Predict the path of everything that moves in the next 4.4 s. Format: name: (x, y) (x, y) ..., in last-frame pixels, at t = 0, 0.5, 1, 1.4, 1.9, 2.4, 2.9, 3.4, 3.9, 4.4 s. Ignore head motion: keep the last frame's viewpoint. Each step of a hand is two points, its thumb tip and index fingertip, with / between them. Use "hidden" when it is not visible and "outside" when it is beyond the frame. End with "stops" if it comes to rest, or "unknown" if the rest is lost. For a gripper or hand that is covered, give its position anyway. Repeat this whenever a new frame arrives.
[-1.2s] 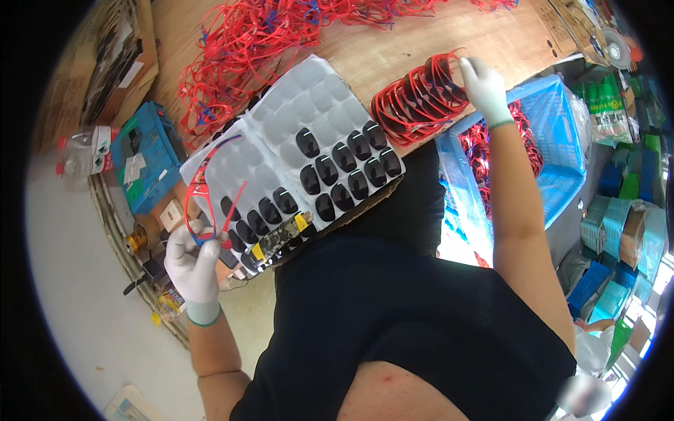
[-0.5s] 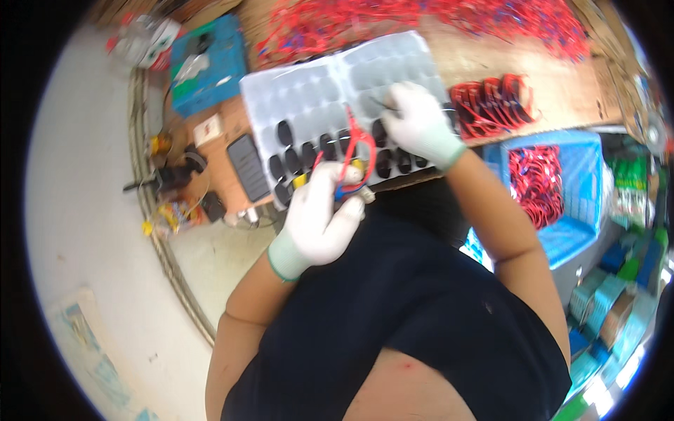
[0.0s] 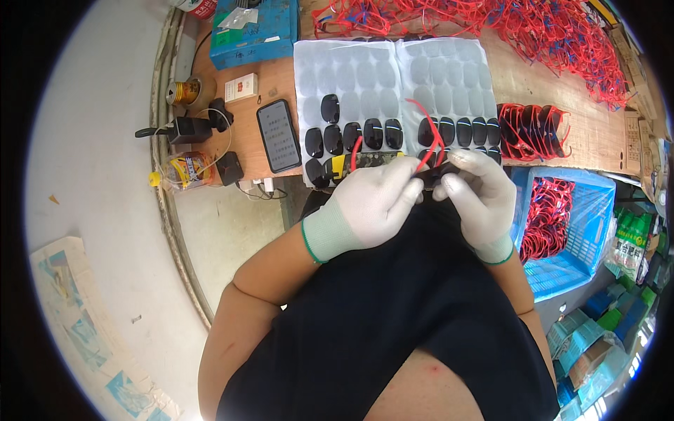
red and blue sunglasses frame: (427, 168) (424, 182) (421, 162) (414, 171) (426, 211) (434, 170) (441, 165) (432, 170) (426, 167) (433, 168)
dark sunglass lens: (442, 173) (431, 186) (432, 163) (428, 167) (435, 205) (434, 195) (426, 182) hidden hidden hidden
dark sunglass lens: (330, 107) (330, 107) (330, 107) (330, 107) (330, 107) (329, 103) (416, 159) (422, 168) (423, 176) (419, 159)
left hand: (412, 183)/(420, 173) (415, 201)/(424, 195) (410, 179)/(414, 178) (411, 190)/(427, 154) (399, 227)/(416, 210) (336, 109)/(318, 98) (409, 155)/(410, 148) (412, 158)/(412, 166) (412, 165)/(412, 165) (418, 183)/(420, 177)
right hand: (450, 180)/(453, 152) (447, 174)/(427, 183) (438, 182)/(429, 183) (426, 180)/(427, 201) (428, 226)/(434, 183) (433, 214)/(426, 170) (428, 194)/(425, 178) (438, 195)/(427, 193) (432, 195)/(433, 188) (431, 189)/(432, 188)

